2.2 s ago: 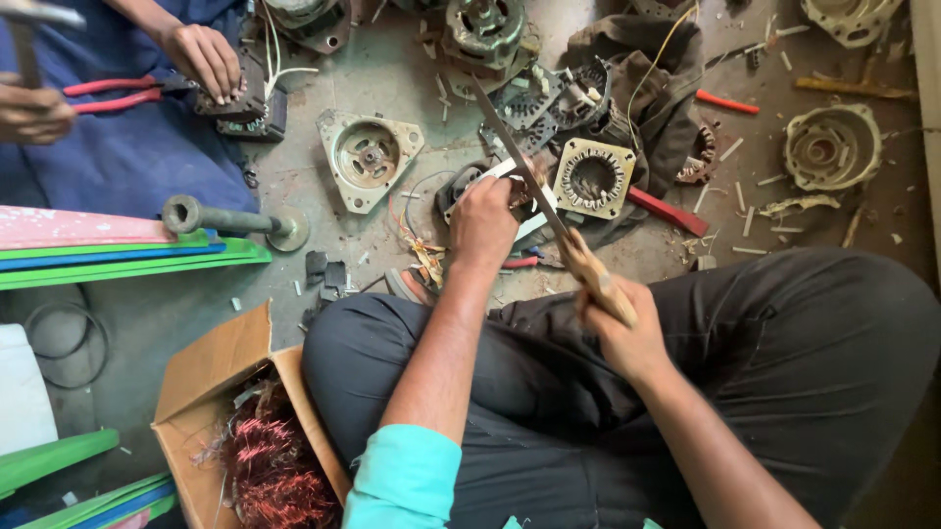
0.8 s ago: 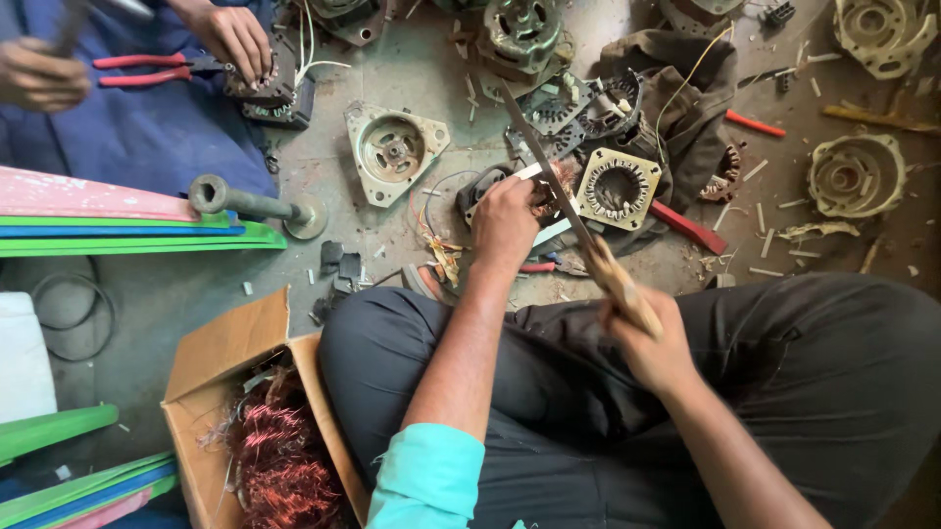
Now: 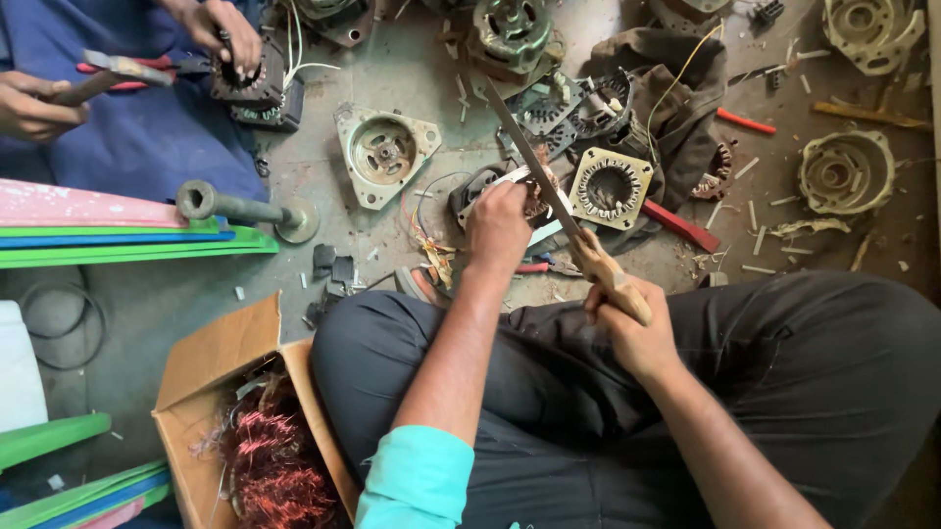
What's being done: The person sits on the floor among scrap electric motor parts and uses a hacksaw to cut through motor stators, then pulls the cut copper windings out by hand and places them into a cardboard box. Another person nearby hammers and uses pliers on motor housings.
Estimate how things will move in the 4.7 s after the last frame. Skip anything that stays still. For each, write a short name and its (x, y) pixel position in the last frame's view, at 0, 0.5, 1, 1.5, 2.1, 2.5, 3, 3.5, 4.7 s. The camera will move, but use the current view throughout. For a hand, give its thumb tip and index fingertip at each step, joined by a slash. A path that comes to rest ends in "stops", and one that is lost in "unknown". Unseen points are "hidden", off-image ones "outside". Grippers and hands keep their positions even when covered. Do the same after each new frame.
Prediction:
hand saw with wooden handle: (559, 210) (577, 206) (564, 194) (568, 215) (578, 244) (581, 243) (586, 248) (572, 238) (558, 214)
ring of copper windings: (540, 185) (555, 208) (551, 186) (553, 177) (549, 182) (549, 180) (547, 180) (540, 175) (537, 180)
left hand: (515, 204)/(525, 201) (543, 217)/(552, 212) (533, 203)/(539, 204) (521, 199)/(533, 194) (514, 197)/(525, 187) (519, 190)/(527, 183) (519, 198)/(528, 194) (513, 200)/(522, 194) (520, 204)/(519, 187)
right hand: (603, 316)/(595, 309) (610, 300)/(601, 295) (601, 308)/(593, 300) (602, 327)/(596, 320) (610, 349)/(602, 335) (613, 346)/(609, 342) (622, 356)/(616, 348) (606, 345)/(602, 339) (596, 311)/(593, 307)

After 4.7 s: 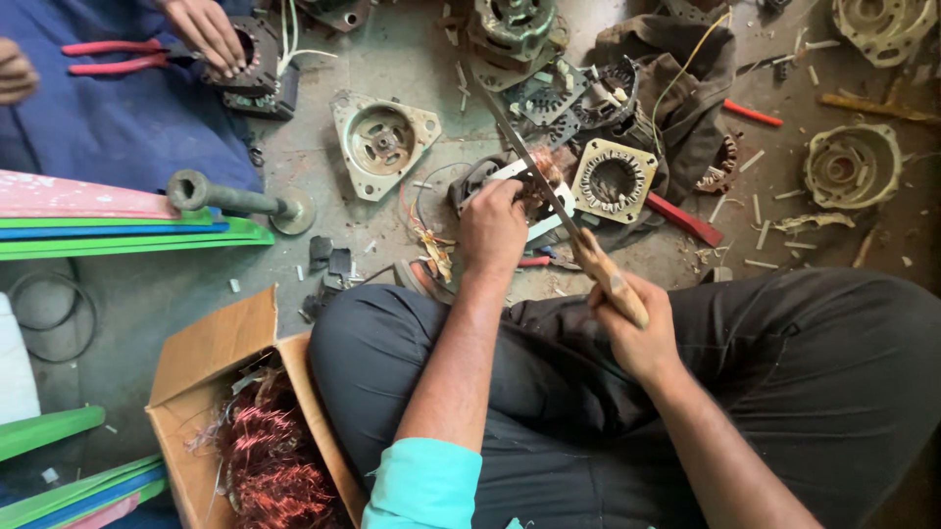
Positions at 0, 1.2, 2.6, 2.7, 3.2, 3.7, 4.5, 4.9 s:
hand saw with wooden handle: (559, 210) (566, 210) (688, 121) stops
ring of copper windings: (540, 176) (558, 172) (615, 162) (625, 175) (640, 201) (658, 158) (620, 217) (639, 240)
left hand: (521, 201)/(521, 183) (530, 192)/(527, 184) (584, 159)/(589, 163) (599, 176)/(603, 177) (613, 211)/(610, 195) (539, 124)/(550, 154) (595, 197)/(581, 229) (548, 179)/(535, 225)
right hand: (599, 310)/(595, 306) (599, 295)/(595, 287) (606, 197)/(609, 191) (612, 195)/(609, 186) (641, 200)/(640, 188) (744, 114)/(723, 138) (611, 231)/(600, 205) (681, 228)/(682, 221)

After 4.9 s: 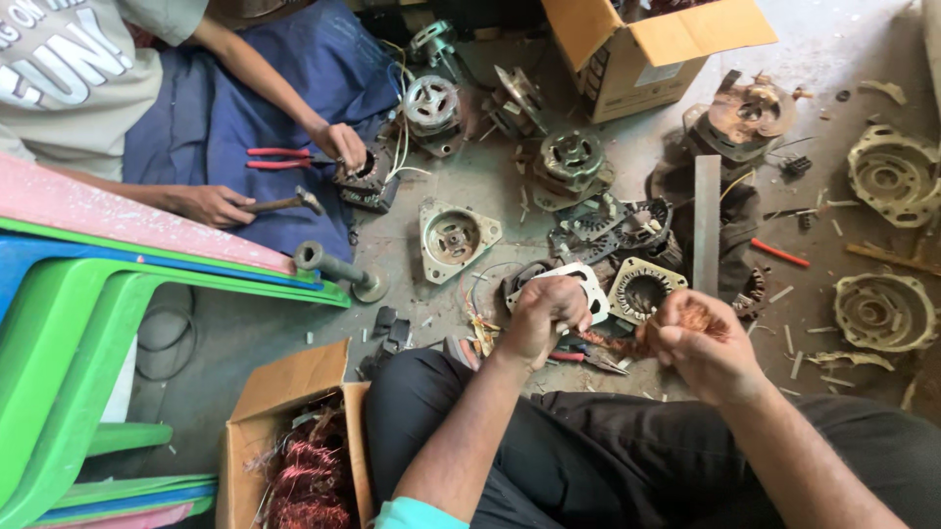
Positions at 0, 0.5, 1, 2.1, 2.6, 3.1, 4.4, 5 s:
ring of copper windings: (635, 338) (627, 332) (638, 326) (637, 312) (506, 274) (206, 499) (294, 475) (294, 475)
left hand: (567, 283)/(556, 316) (458, 260)/(502, 300) (581, 284)/(587, 288) (568, 278)/(571, 268) (457, 260)/(458, 251) (149, 503)/(109, 489) (611, 325)/(585, 240) (590, 308)/(588, 227)
right hand: (669, 333)/(672, 329) (689, 313)/(680, 312) (671, 302)/(664, 290) (648, 341)/(648, 277) (694, 303)/(726, 215) (672, 301)/(677, 261) (658, 341)/(651, 309) (685, 279)/(691, 253)

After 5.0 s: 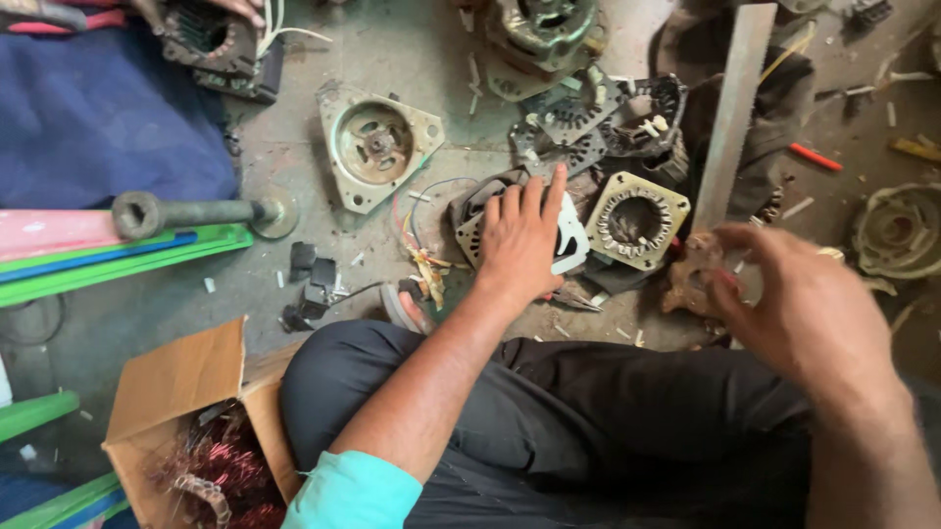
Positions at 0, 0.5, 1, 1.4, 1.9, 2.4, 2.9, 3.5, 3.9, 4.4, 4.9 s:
square silver-white stator core: (551, 235) (547, 243) (549, 255) (552, 260) (555, 273) (554, 265) (547, 255) (554, 271) (558, 284) (556, 273) (532, 251)
left hand: (553, 277)/(557, 164) (550, 292)/(554, 179) (558, 304)/(582, 207) (546, 311)/(583, 194) (553, 289)/(553, 184) (537, 271)/(559, 171) (543, 300)/(575, 227) (571, 336)/(570, 301) (578, 352)/(575, 312) (574, 339)/(572, 293) (541, 280)/(541, 233)
right hand: (701, 281)/(714, 234) (913, 255)/outside (747, 281)/(765, 266) (724, 282)/(745, 261) (630, 269)/(631, 242) (601, 204)/(599, 188) (595, 217)/(589, 185) (565, 213)/(558, 199) (560, 229)/(525, 190) (546, 212)/(524, 196) (553, 142)/(545, 128)

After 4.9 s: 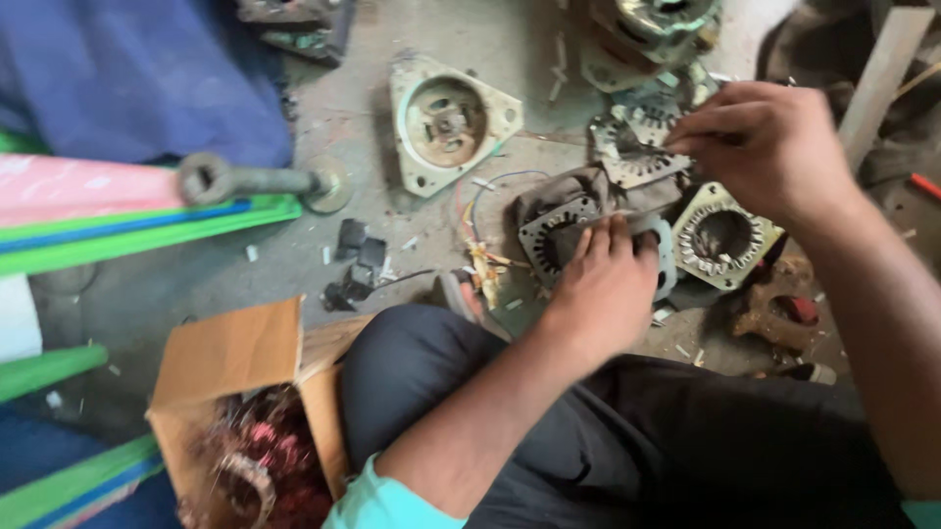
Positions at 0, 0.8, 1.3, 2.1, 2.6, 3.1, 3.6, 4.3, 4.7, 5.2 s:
square silver-white stator core: (625, 257) (581, 281) (597, 286) (625, 263) (625, 267) stops
left hand: (638, 290)/(642, 240) (604, 325)/(610, 297) (603, 318)/(612, 299) (615, 253)/(615, 232) (616, 258)/(614, 228) (653, 252)/(663, 211) (605, 471)/(601, 458) outside outside outside
right hand: (680, 146)/(675, 131) outside outside (701, 214)/(711, 197) (679, 197)/(696, 191) (670, 259)/(669, 240) (629, 454)/(630, 437) outside outside/(695, 524) (782, 397)/(799, 328)

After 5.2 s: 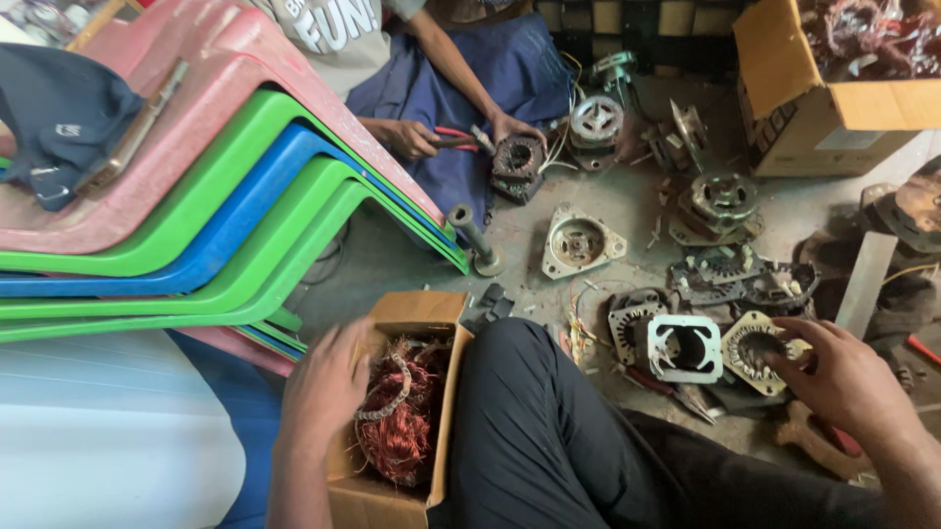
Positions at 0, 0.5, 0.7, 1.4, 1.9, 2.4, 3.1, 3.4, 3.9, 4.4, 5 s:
square silver-white stator core: (684, 348) (684, 348) (684, 348) (684, 348) (684, 348) (684, 348) (684, 348) (680, 344) (685, 345) (677, 341) (637, 316)
left hand: (367, 358)/(368, 325) (561, 287)/(572, 228) (616, 291)/(625, 246) (637, 312)/(647, 277) (632, 318)/(641, 283) (627, 324)/(634, 289) (629, 324)/(637, 296) (653, 313)/(640, 286) (669, 370)/(687, 285) (660, 360)/(698, 272) (640, 332)/(651, 253)
right hand: (762, 355)/(773, 314) (780, 370)/(787, 341) (789, 367)/(804, 353) (741, 358)/(739, 325) (744, 366)/(746, 336) (750, 373)/(750, 343) (728, 371)/(724, 333) (702, 368)/(696, 318) (704, 367)/(700, 291) (699, 355)/(700, 285) (742, 311)/(760, 251)

